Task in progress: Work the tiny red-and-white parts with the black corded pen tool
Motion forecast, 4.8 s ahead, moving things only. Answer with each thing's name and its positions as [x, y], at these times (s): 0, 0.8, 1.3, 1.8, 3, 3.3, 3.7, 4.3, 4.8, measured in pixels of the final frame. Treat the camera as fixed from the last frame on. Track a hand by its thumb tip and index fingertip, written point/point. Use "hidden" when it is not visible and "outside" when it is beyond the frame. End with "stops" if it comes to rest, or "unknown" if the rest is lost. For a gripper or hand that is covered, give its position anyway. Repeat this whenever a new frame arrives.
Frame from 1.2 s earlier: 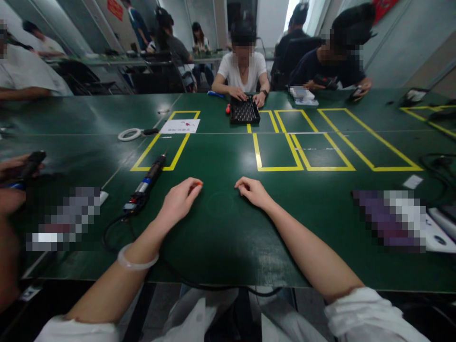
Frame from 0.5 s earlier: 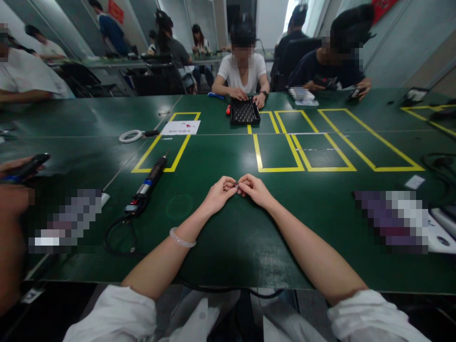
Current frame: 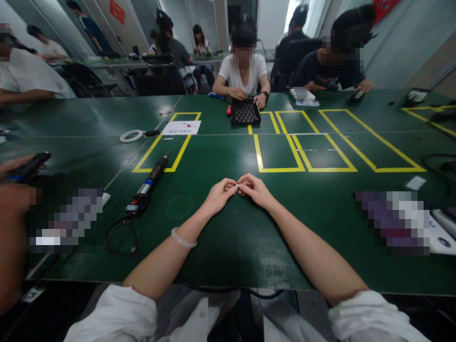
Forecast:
black corded pen tool: [147, 186] [147, 186] [147, 186] [147, 186] [201, 173] [235, 171] [244, 173] stops
left hand: [238, 188]/[237, 186] [236, 189]/[234, 185] [236, 189]/[234, 185] [226, 186]/[226, 179] [199, 193]/[194, 185] [228, 190]/[227, 180] [233, 191]/[235, 178] [238, 191]/[236, 178] [239, 186]/[241, 171]

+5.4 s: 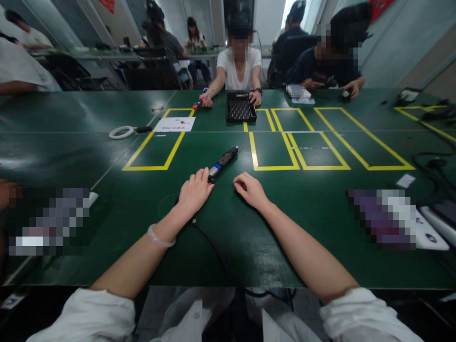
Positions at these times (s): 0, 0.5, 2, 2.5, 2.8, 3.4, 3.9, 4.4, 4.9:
black corded pen tool: [214, 171] [138, 173] [120, 177] stops
tiny red-and-white part: hidden hidden [168, 178] [233, 185] stops
left hand: [212, 185]/[208, 169] [140, 187]/[127, 179] [178, 174]/[180, 172] [234, 185]/[233, 183] [233, 185]/[228, 180] [232, 187]/[231, 184] stops

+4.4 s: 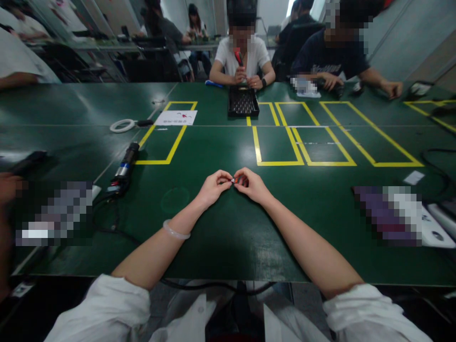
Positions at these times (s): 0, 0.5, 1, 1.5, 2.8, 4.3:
black corded pen tool: [123, 170] [123, 170] [123, 170] [123, 170] [123, 170] [238, 169]
left hand: [233, 184]/[231, 180] [234, 184]/[232, 178] [234, 184]/[233, 178] [234, 185]/[232, 177] [139, 183]/[124, 176] [227, 189]/[234, 171]

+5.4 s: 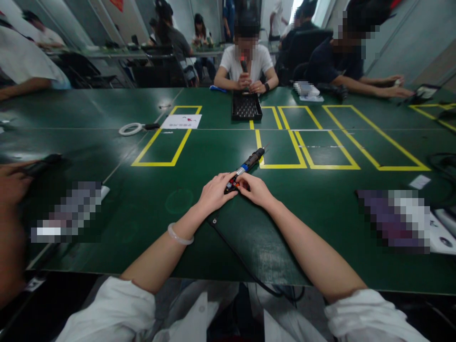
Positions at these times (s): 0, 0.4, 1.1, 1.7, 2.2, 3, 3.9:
black corded pen tool: [241, 172] [241, 171] [210, 173] [144, 174] [136, 173] stops
tiny red-and-white part: [237, 184] [235, 184] [200, 186] [136, 190] [133, 188] [131, 188] [233, 177]
left hand: [235, 191]/[237, 173] [236, 189]/[235, 172] [201, 189]/[198, 175] [143, 191]/[131, 185] [137, 191]/[126, 182] [135, 189]/[126, 187] [235, 172]/[236, 169]

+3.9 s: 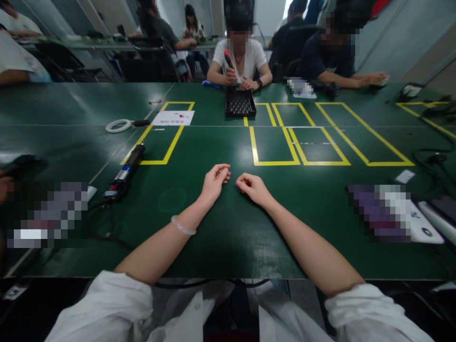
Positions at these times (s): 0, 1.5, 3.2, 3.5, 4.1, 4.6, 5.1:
black corded pen tool: [125, 173] [125, 173] [152, 170] [205, 168] [235, 171] stops
tiny red-and-white part: [227, 175] [233, 184] [231, 186] [232, 185] [237, 188] [233, 188] [233, 185]
left hand: [229, 169]/[230, 167] [233, 186]/[232, 182] [162, 188]/[151, 174] [204, 188]/[200, 170] [228, 193]/[232, 174] [228, 193]/[231, 174] [236, 190]/[232, 174]

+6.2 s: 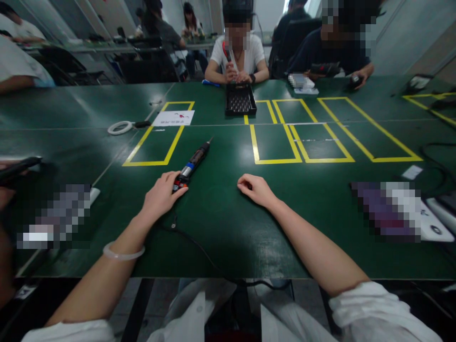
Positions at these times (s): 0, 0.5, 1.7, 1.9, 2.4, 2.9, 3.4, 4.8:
black corded pen tool: [187, 171] [131, 172] [126, 171] stops
tiny red-and-white part: [176, 187] [127, 187] [210, 178] [234, 184] stops
left hand: [186, 187]/[180, 173] [136, 187]/[123, 177] [209, 174]/[211, 173] [233, 186]/[235, 182] [231, 185]/[234, 179] [233, 188]/[231, 187] [233, 190]/[231, 186] [221, 181]/[221, 174]
right hand: [240, 187]/[239, 188] [240, 187]/[239, 189] [239, 187]/[239, 189] [239, 183]/[237, 184] [231, 191]/[232, 187] [233, 188]/[233, 184] stops

